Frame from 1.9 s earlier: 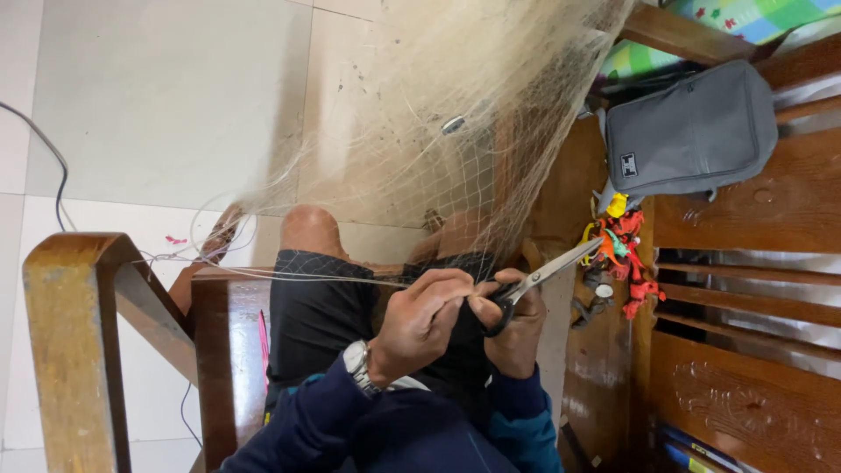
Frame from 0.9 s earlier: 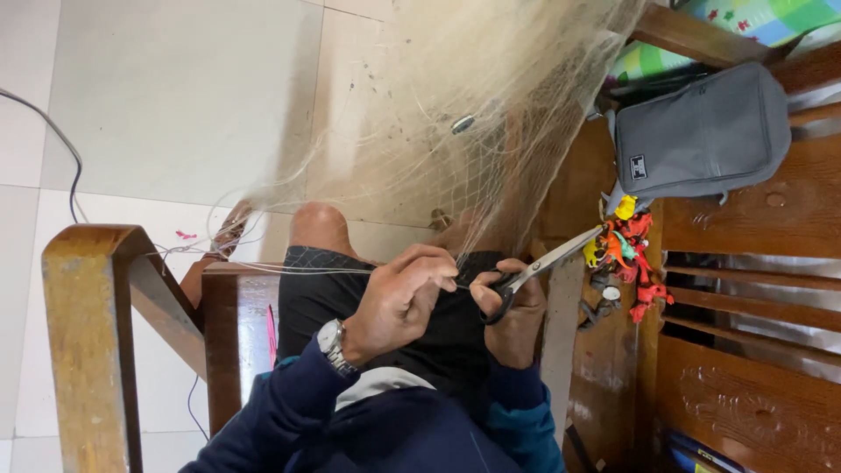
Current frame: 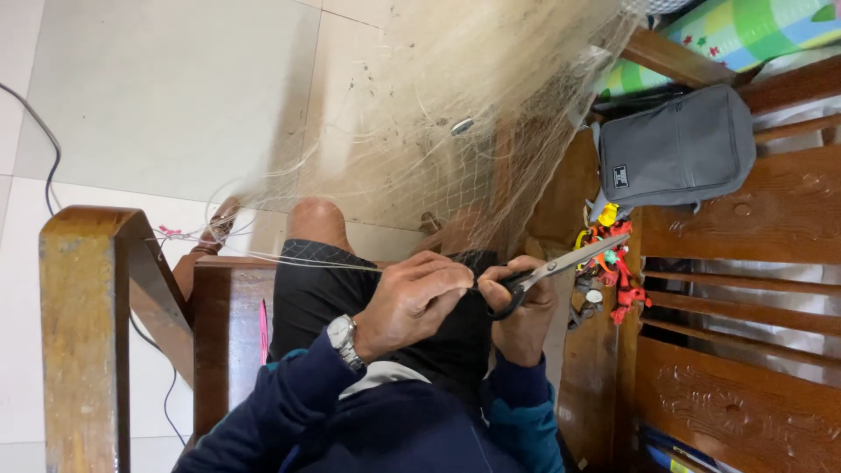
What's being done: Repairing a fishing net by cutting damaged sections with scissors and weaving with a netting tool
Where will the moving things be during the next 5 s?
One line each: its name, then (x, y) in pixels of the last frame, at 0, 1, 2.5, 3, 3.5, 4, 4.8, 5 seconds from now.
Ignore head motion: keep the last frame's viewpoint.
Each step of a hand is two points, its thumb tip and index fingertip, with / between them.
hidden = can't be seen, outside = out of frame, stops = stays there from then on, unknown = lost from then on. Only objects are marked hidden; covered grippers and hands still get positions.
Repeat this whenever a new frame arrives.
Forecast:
black-handled scissors: (541, 272) (486, 291) (462, 313) (466, 315) (483, 325) (470, 305) (473, 288) (472, 292)
translucent fishing net: (476, 125) (470, 127) (491, 136) (490, 136) (493, 133) (486, 126) (477, 123) (478, 123)
left hand: (466, 282)/(477, 283) (430, 277)/(431, 256) (460, 288)/(466, 290) (457, 289)/(464, 293) (453, 287)/(454, 287) (448, 271)/(449, 253) (446, 277)/(451, 234) (445, 276)/(449, 235)
right hand: (478, 279)/(510, 266) (455, 338)/(459, 292) (431, 343)/(463, 310) (440, 337)/(465, 315) (451, 362)/(457, 326) (442, 332)/(464, 290) (461, 322)/(475, 282) (461, 325)/(474, 286)

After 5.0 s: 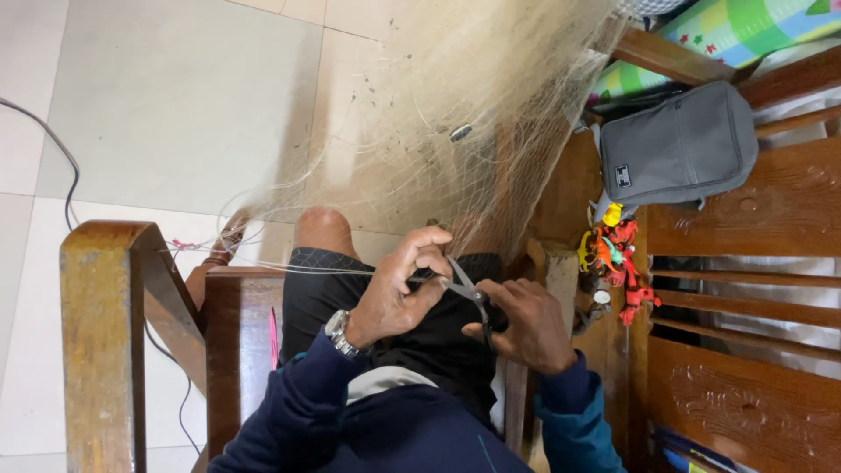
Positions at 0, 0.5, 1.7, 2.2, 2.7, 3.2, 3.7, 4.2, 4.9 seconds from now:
black-handled scissors: (476, 294) (476, 296) (516, 291) (533, 285) (511, 271) (464, 250) (479, 241) (503, 280) (444, 302)
translucent fishing net: (473, 129) (473, 130) (477, 133) (472, 137) (469, 136) (453, 128) (442, 120) (439, 126) (463, 133)
left hand: (447, 278)/(449, 238) (452, 284)/(456, 242) (449, 283)/(466, 271) (455, 274)/(493, 276) (435, 281)/(454, 285) (380, 270)/(429, 264) (396, 237)/(431, 234) (397, 234)/(428, 224) (400, 253)/(451, 253)
right hand: (466, 328)/(477, 288) (463, 327)/(477, 289) (475, 323)/(486, 292) (480, 304)/(510, 272) (458, 289)/(485, 264) (420, 274)/(446, 218) (426, 263)/(449, 230) (450, 300)/(472, 263) (432, 331)/(413, 321)

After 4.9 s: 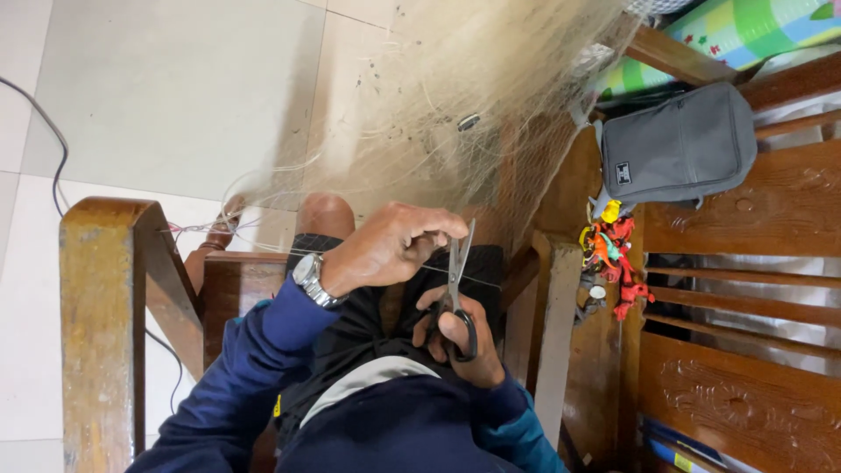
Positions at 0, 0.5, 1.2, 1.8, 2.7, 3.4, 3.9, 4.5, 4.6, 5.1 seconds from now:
black-handled scissors: (453, 289) (457, 294) (463, 300) (493, 285) (499, 233) (466, 229) (481, 256) (512, 280) (515, 280) (519, 290)
translucent fishing net: (481, 118) (483, 120) (488, 110) (488, 112) (485, 106) (461, 103) (466, 111) (477, 118) (480, 118) (485, 119)
left hand: (411, 239)/(463, 239) (427, 242)/(469, 240) (436, 242)/(465, 239) (407, 234)/(438, 226) (401, 214)/(419, 213) (388, 207)/(401, 208) (412, 222)/(426, 221) (456, 235)/(478, 233) (463, 237)/(485, 235) (439, 235)/(444, 222)
right hand: (443, 317)/(421, 308) (445, 321)/(424, 315) (446, 325)/(429, 312) (462, 309)/(460, 293) (450, 253)/(469, 227) (419, 244)/(441, 218) (430, 269)/(447, 250) (461, 286)/(478, 269) (463, 284)/(481, 269) (466, 290)/(484, 275)

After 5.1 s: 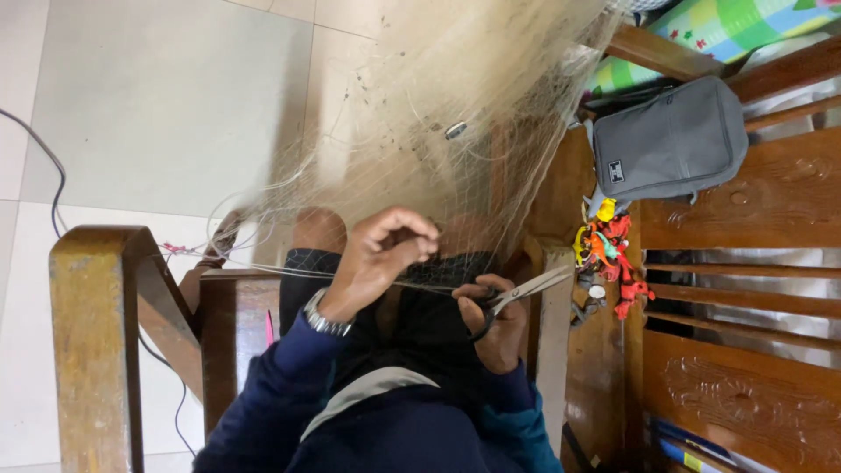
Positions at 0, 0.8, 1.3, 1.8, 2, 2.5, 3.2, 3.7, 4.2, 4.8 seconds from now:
black-handled scissors: (513, 294) (501, 305) (667, 329) hidden hidden hidden hidden hidden hidden hidden
pink netting needle: (269, 328) (269, 328) (269, 328) (269, 328) (269, 328) (269, 328) (249, 340) (448, 313) (520, 250) (488, 310)
left hand: (428, 244)/(432, 232) (445, 286)/(456, 272) (407, 279)/(411, 274) (405, 280)/(409, 272) (369, 265)/(372, 253) (273, 352)/(250, 344) (250, 363)/(244, 351) (428, 332)/(427, 336) (360, 279)/(363, 271) (421, 314)/(420, 323)
right hand: (460, 297)/(477, 281) (456, 301)/(466, 288) (586, 300)/(614, 296) (588, 345)/(597, 334) (582, 345)/(590, 333) (562, 340)/(570, 330) (531, 298)/(532, 295) (430, 315)/(403, 302) (493, 235)/(488, 230) (480, 305)/(474, 298)

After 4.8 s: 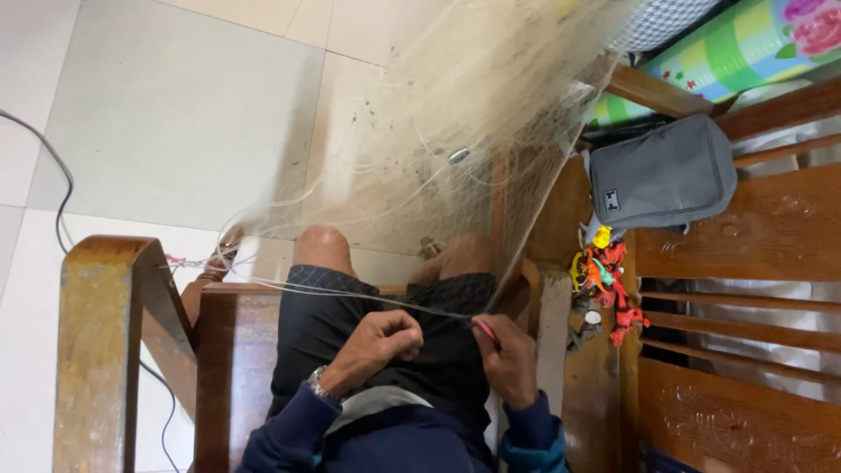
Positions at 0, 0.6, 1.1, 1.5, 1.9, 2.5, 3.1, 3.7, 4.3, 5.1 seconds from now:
pink netting needle: (488, 332) (511, 343) (518, 342) (513, 339) (510, 339) (513, 337) (515, 327) (528, 266) (499, 252) (535, 241)
left hand: (420, 334)/(420, 344) (489, 251)/(500, 245) (446, 243)/(453, 239) (449, 251)/(450, 251) (465, 261)/(469, 259) (484, 253)/(479, 253) (474, 273)/(469, 265) (466, 271)/(468, 263) (447, 268)/(455, 258) (435, 260)/(442, 262)
right hand: (479, 328)/(473, 320) (489, 339)/(488, 339) (491, 338)/(489, 339) (492, 339)/(491, 337) (490, 338)/(489, 338) (491, 338)/(490, 335) (492, 321)/(489, 322) (520, 275)/(503, 276) (488, 260)/(482, 276) (522, 250)/(512, 253)

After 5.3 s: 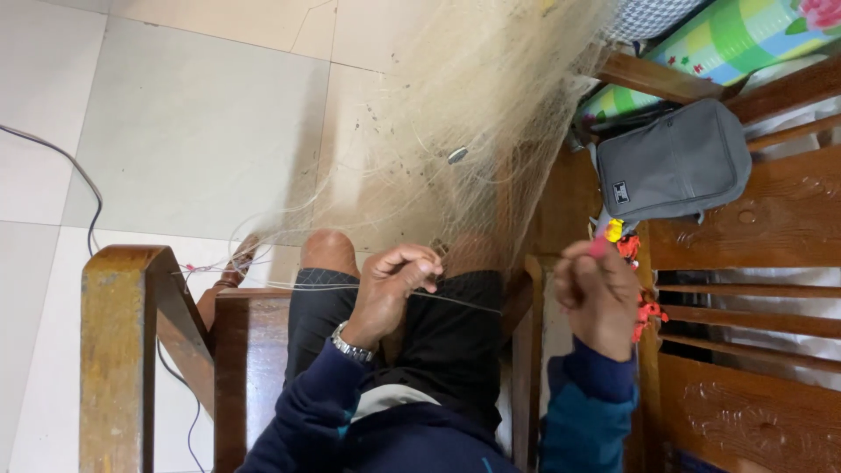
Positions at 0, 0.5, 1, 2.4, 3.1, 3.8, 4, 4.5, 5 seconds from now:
pink netting needle: (598, 252) (528, 286) (515, 280) (477, 212) (473, 227) (449, 246) (443, 246) (455, 245) (470, 260)
left hand: (430, 261)/(434, 264) (451, 331)/(465, 337) (459, 275)/(467, 266) (446, 258)/(449, 253) (452, 264)/(457, 258) (418, 243)/(434, 237) (437, 249)/(440, 243) (406, 243)/(414, 245) (401, 241)/(408, 243)
right hand: (580, 257)/(566, 254) (498, 289)/(501, 272) (520, 274)/(509, 264) (478, 213)/(475, 204) (464, 230)/(455, 230) (450, 253)/(441, 248) (449, 254)/(440, 250) (455, 254)/(447, 251) (469, 265)/(462, 266)

